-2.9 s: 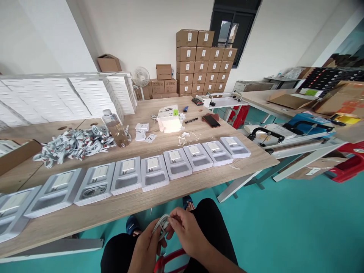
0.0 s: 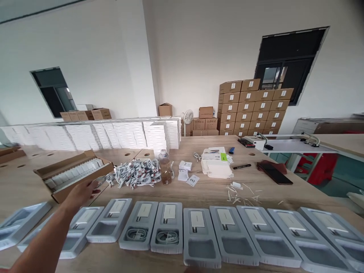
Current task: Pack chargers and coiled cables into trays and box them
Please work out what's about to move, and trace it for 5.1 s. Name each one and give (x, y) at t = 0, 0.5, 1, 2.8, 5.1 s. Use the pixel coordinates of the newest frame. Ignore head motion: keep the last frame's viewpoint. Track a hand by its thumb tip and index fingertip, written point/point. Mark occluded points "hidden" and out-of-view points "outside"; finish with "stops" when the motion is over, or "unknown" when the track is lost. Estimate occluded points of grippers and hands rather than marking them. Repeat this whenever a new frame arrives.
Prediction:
coiled white cable: (102, 180) outside outside outside (203, 248)
left hand: (104, 180)/(105, 183) outside outside outside (131, 185)/(129, 182)

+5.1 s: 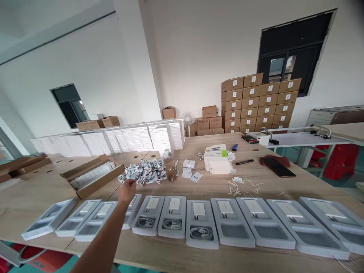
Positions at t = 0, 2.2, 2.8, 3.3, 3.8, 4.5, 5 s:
coiled white cable: (126, 180) outside outside outside outside outside outside
left hand: (140, 182)/(138, 179) outside outside outside outside outside outside

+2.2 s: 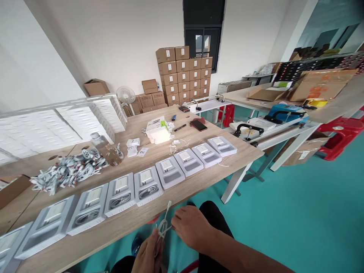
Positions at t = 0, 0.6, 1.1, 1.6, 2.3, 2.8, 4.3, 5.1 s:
coiled white cable: (163, 228) (166, 231) (160, 227) (162, 233) (165, 232) (166, 222) (171, 179) (171, 179)
left hand: (166, 248)/(162, 235) (163, 223)/(168, 242) (162, 227)/(163, 225) (164, 229)/(167, 233) (166, 229)/(170, 231) (166, 219)/(170, 213) unknown
right hand: (175, 225)/(178, 230) (168, 222)/(169, 228) (179, 228)/(171, 221) (172, 224)/(168, 226) (171, 218)/(171, 227) (173, 214)/(170, 212) unknown

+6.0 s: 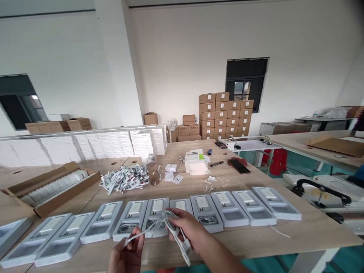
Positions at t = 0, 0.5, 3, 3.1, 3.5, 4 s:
loosely coiled white cable: (173, 230) (149, 239) (149, 192) stops
coiled white cable: hidden hidden (190, 258) (190, 260) (193, 269) (195, 269)
left hand: (134, 232)/(130, 244) (121, 252)/(145, 235) (188, 264)/outside unknown
right hand: (167, 220)/(165, 210) (150, 237)/(144, 216) (202, 261)/(204, 261) (201, 268)/(204, 263) (199, 260)/(202, 268) (199, 255)/(201, 266)

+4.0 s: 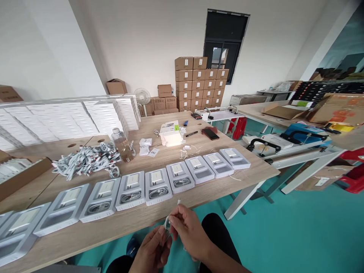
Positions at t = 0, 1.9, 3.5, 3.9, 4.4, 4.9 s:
coiled white cable: (167, 227) (162, 228) (204, 174) stops
left hand: (165, 225)/(168, 241) (165, 231)/(168, 226) (153, 213)/(157, 201) (117, 171)/(113, 170) unknown
right hand: (170, 216)/(172, 223) (169, 222)/(168, 227) (200, 181)/(197, 177) (203, 182)/(199, 177) (206, 181)/(201, 178) (207, 180)/(201, 177)

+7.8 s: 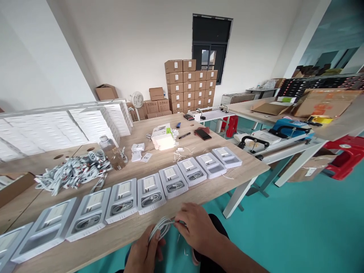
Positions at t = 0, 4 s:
coiled white cable: (161, 228) (217, 167)
right hand: (176, 222)/(178, 228) (193, 191)/(188, 191)

